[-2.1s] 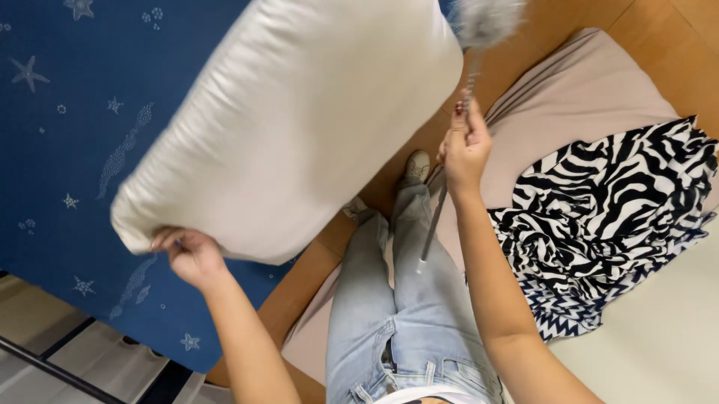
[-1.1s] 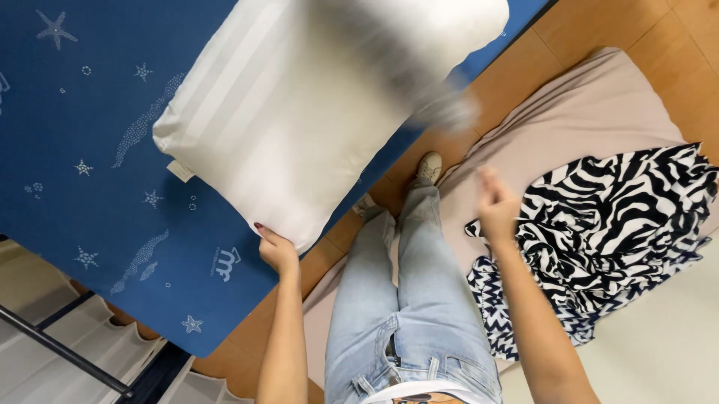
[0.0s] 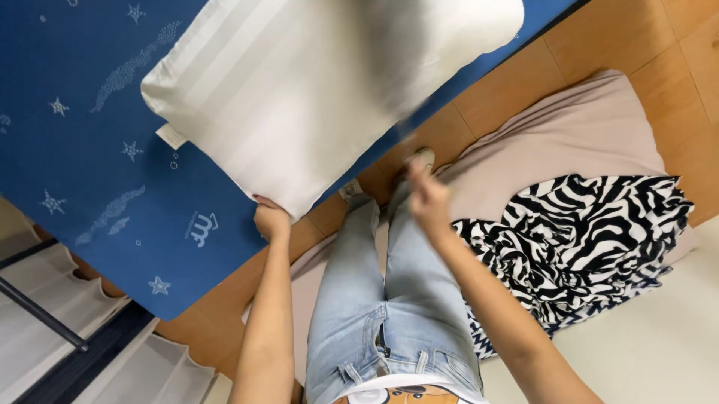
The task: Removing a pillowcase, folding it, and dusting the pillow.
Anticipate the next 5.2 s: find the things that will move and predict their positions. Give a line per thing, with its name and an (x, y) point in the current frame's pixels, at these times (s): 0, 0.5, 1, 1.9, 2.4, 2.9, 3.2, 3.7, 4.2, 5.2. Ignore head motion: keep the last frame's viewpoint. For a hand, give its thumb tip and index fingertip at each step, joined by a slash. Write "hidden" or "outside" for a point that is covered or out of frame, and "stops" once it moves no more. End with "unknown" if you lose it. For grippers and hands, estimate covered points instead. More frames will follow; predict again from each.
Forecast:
white striped pillow: (315, 67) (317, 64) (310, 62) (311, 48) (286, 49) (297, 48) (296, 58) (297, 60) (296, 40) (295, 49)
gray feather duster: (395, 67) (364, 76) (264, 114) (213, 233) (433, 49) (429, 55) (457, 33) (361, 92) (440, 54) (443, 49)
left hand: (260, 195)/(275, 210) (258, 197)/(274, 207) (249, 194)/(264, 202) (257, 190)/(258, 199) (235, 84)/(209, 94) (231, 48)/(229, 55) (186, 90)/(190, 98) (195, 124)/(188, 132) (238, 48)/(205, 53) (236, 70)/(205, 62)
right hand: (418, 184)/(413, 164) (401, 196)/(392, 160) (359, 211)/(330, 186) (337, 256)/(307, 245) (445, 177)/(445, 149) (446, 178)/(447, 151) (458, 166)/(460, 139) (429, 206)/(418, 183) (464, 188)/(463, 160) (460, 180)/(461, 150)

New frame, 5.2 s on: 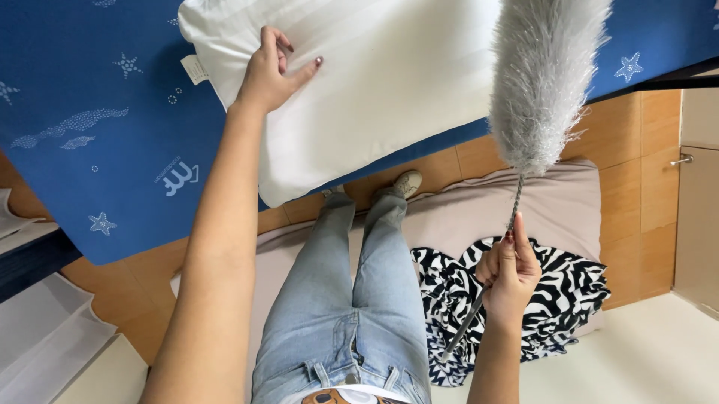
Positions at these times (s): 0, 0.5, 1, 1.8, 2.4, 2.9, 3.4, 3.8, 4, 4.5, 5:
white striped pillow: (376, 65) (373, 65) (374, 65) (377, 61) (378, 88) (370, 85) (375, 88) (382, 89) (380, 90) (384, 80) (413, 82)
gray feather duster: (532, 121) (527, 117) (530, 117) (543, 116) (258, 206) (575, 93) (556, 123) (654, 128) (659, 103) (615, 47) (657, 41)
left hand: (312, 62)/(285, 44) (317, 68)/(288, 45) (314, 69)/(287, 48) (301, 69)/(281, 46) (301, 172)/(250, 173) (298, 172)/(249, 172) (298, 171)/(252, 168) (299, 167)/(253, 164) (297, 167)/(251, 164) (304, 160)/(258, 157) (270, 151)/(259, 154)
right hand: (507, 241)/(516, 214) (504, 237)/(511, 210) (504, 236)/(513, 209) (511, 234)/(521, 208) (391, 253)/(366, 232) (510, 210)/(521, 176) (540, 219)/(540, 205) (598, 202)/(605, 187) (602, 141)/(630, 126) (552, 103)/(570, 84) (601, 78)/(584, 68)

